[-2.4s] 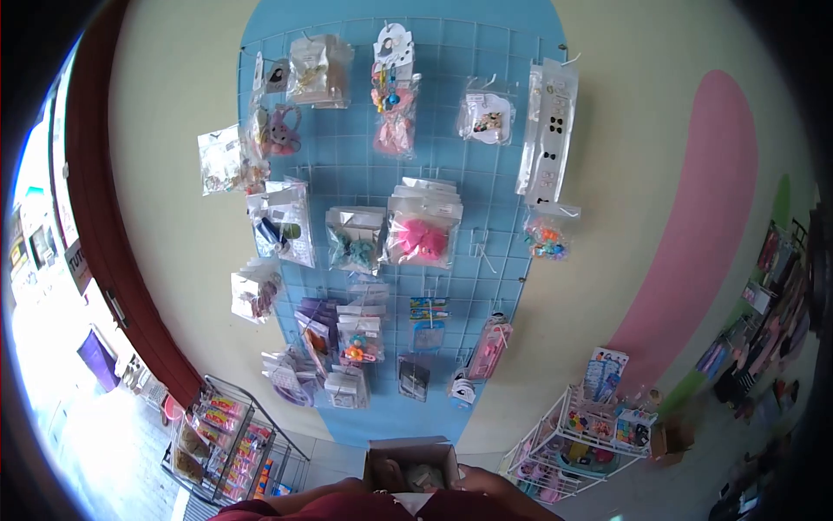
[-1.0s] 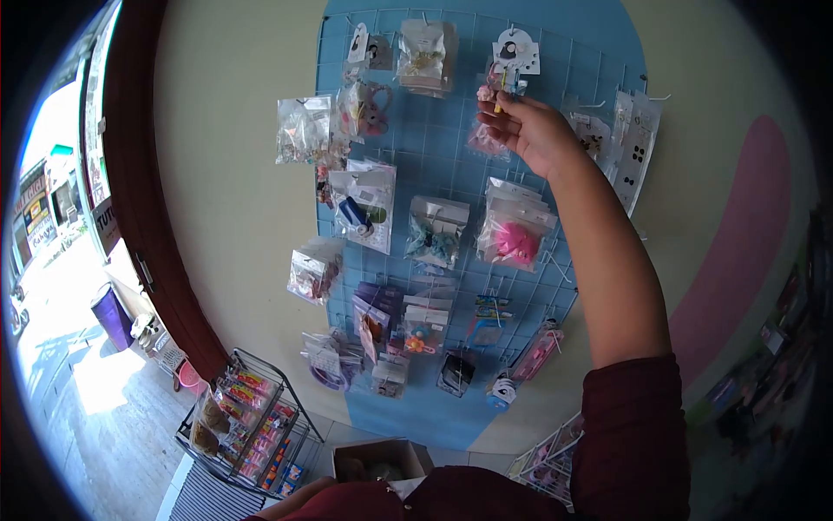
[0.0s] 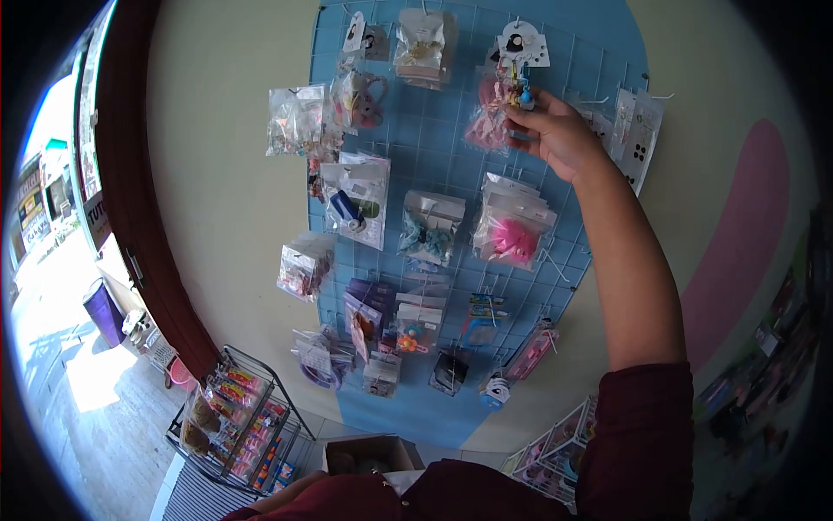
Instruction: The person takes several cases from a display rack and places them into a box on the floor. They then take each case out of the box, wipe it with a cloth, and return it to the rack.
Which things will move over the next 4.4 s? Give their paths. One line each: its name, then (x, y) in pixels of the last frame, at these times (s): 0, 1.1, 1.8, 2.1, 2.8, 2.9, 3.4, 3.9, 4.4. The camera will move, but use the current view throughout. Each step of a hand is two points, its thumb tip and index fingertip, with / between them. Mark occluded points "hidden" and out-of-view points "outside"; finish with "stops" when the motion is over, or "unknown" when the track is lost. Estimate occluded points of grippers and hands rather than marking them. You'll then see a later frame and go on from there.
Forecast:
open cardboard box: hidden (393, 459) (387, 463) (392, 464) (443, 476) (450, 474) (441, 476) (431, 484) (475, 518)
pink makeup sponge case: (383, 469) (383, 469) (383, 469) (383, 469) (423, 467) (426, 466) hidden hidden hidden
right hand: (511, 104)/(507, 95) (421, 487)/(442, 482) (423, 495)/(440, 492) (426, 501)/(444, 497) (421, 474)/(434, 456) (422, 472)/(432, 458) (431, 507)/(432, 488) outside/(433, 515) outside

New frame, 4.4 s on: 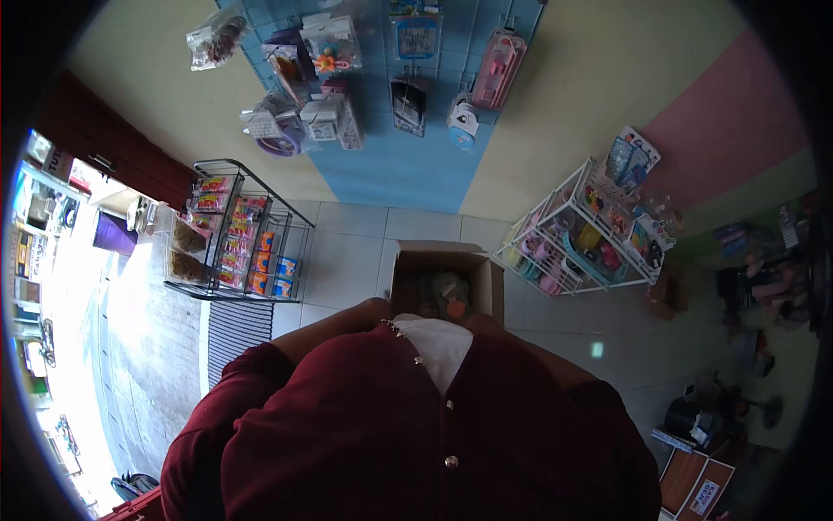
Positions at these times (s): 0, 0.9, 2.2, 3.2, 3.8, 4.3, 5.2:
open cardboard box: (445, 284) (439, 277) (412, 278) (425, 216) stops
pink makeup sponge case: hidden hidden (395, 319) (466, 269) (504, 204) (497, 150) (479, 120)
gray cloth: hidden hidden (368, 340) (422, 263) (516, 203) (477, 171) (418, 91)
left hand: (386, 330)/(380, 324) (371, 325)/(370, 315) (375, 328)/(373, 324) (417, 244)/(426, 249) (499, 230)/(531, 204) (458, 181)/(498, 171) (406, 91)/(415, 69)
right hand: (458, 338)/(461, 333) (412, 304)/(430, 270) (402, 309)/(406, 299) (496, 255)/(476, 245) (557, 193)/(496, 185) (539, 125)/(482, 121) (530, 106)/(476, 94)

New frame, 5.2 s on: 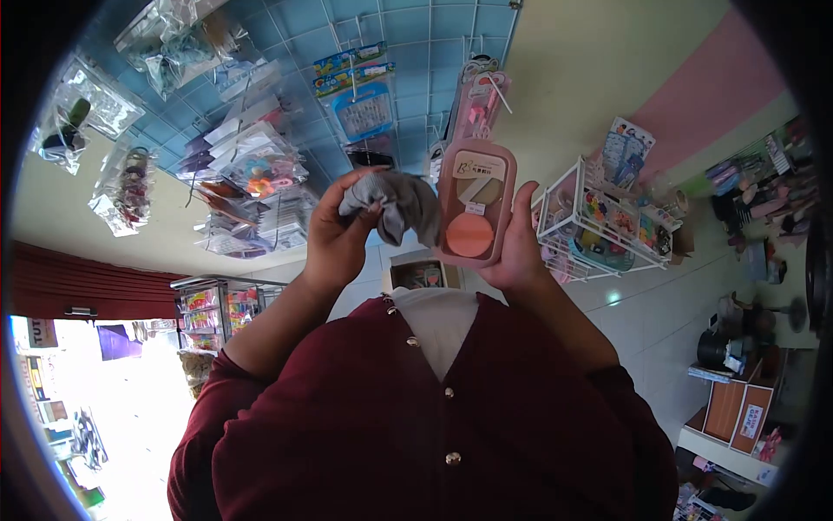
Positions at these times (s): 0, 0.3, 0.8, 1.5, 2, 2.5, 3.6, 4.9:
pink makeup sponge case: (474, 203) (473, 209) (465, 236) (477, 242) (454, 267) (457, 269) (547, 190) (463, 78)
gray cloth: (393, 204) (422, 219) (428, 240) (481, 264) (452, 226) (426, 215) (288, 393) (425, 130)
left hand: (378, 208)/(378, 173) (429, 227)/(421, 193) (442, 250)/(433, 206) (462, 304)/(503, 294) (459, 260)/(481, 225) (425, 274)/(456, 246) (298, 400)/(294, 403) (457, 82)/(445, 69)
right hand: (538, 181)/(463, 171) (536, 193)/(463, 189) (482, 224)/(475, 204) (529, 216)/(459, 213) (504, 227)/(441, 225) (498, 234)/(423, 244) (536, 184)/(508, 162) (500, 20)/outside

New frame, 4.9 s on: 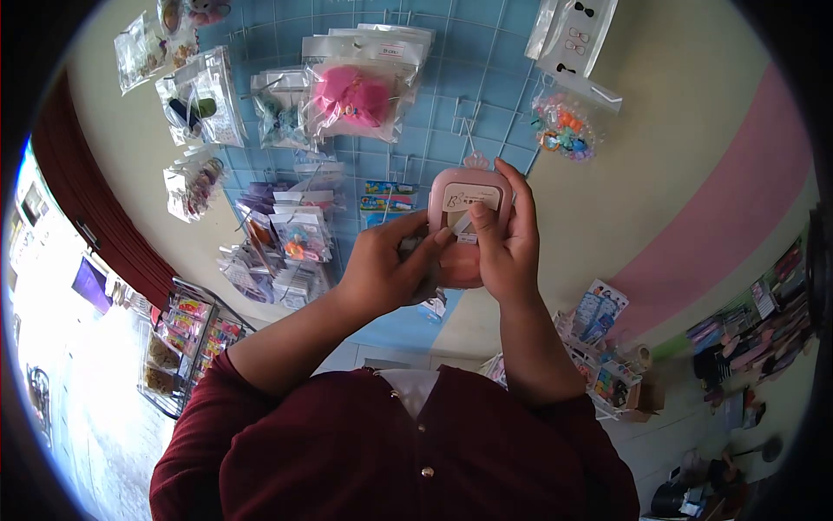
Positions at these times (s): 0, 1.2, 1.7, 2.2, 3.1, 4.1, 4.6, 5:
pink makeup sponge case: (467, 227) (462, 180) (467, 165) (451, 164) stops
gray cloth: (416, 260) (406, 270) (354, 357) hidden hidden (297, 481) (321, 455) (338, 435)
left hand: (443, 237)/(442, 224) (429, 257)/(420, 220) (354, 327)/(367, 339) (310, 411)/(307, 410) (268, 433)/(264, 432) (302, 478)/(304, 472) (366, 417)/(367, 402) (366, 406)/(364, 405)
right hand: (479, 203)/(498, 165) (466, 157)/(480, 135) (467, 152)/(480, 128) (466, 158)/(477, 131) (513, 352)/(513, 357) (421, 491)/(430, 491) (382, 412)/(386, 409) (380, 398)/(381, 390)

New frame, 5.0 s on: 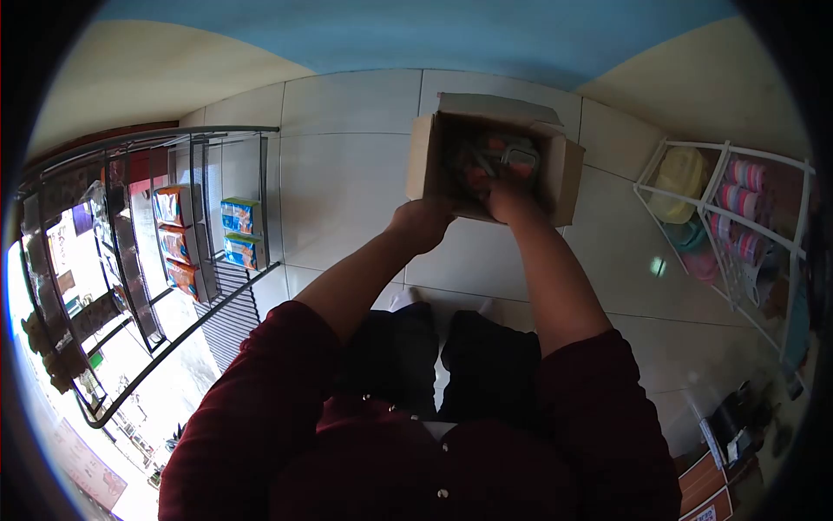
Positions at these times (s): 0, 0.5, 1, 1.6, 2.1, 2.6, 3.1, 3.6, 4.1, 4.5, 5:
mint green makeup sponge case: (484, 167) (502, 173) hidden hidden hidden hidden hidden hidden hidden hidden hidden
gray cloth: (376, 355) (431, 264) hidden hidden hidden hidden hidden hidden hidden hidden hidden
right hand: (482, 188)/(484, 169) (512, 210)/(520, 198) unknown

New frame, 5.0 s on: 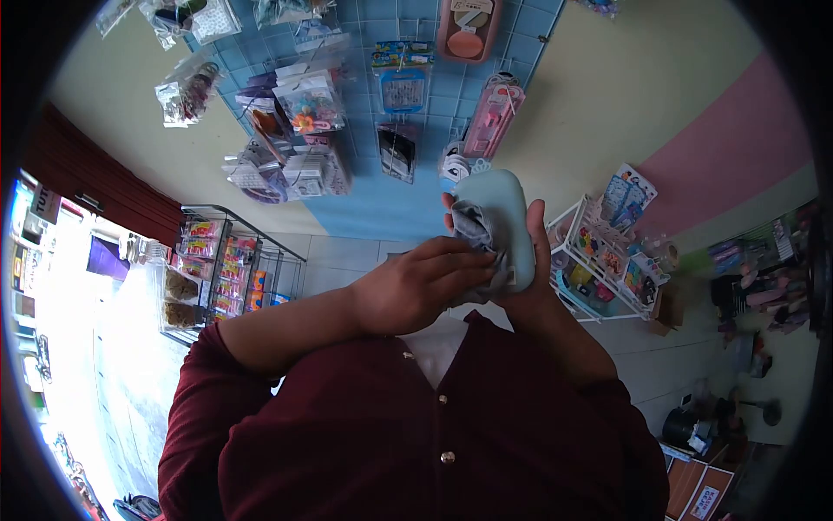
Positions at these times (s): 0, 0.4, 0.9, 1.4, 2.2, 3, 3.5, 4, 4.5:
mint green makeup sponge case: (493, 231) (500, 224) (513, 204) (467, 174) (483, 60) (481, 50) (475, 32) (477, 39) (477, 39)
gray cloth: (476, 245) (489, 248) (467, 247) (408, 188) (430, 107) (427, 130) (391, 245) hidden hidden
left hand: (453, 293)/(486, 268) (458, 298)/(499, 270) (450, 295)/(484, 256) (426, 175)/(446, 162) (447, 62)/(442, 69) (439, 89)/(427, 89) (406, 224)/(397, 227) (316, 336)/(303, 338) (293, 385)/(287, 380)
right hand: (545, 196)/(464, 190) (557, 195)/(474, 174) (570, 186)/(502, 156) (476, 168)/(514, 114) (537, 47)/(507, 41) (512, 29)/(498, 33) (499, 17)/(492, 20) (523, 37)/(526, 39) (482, 371)/(488, 371)

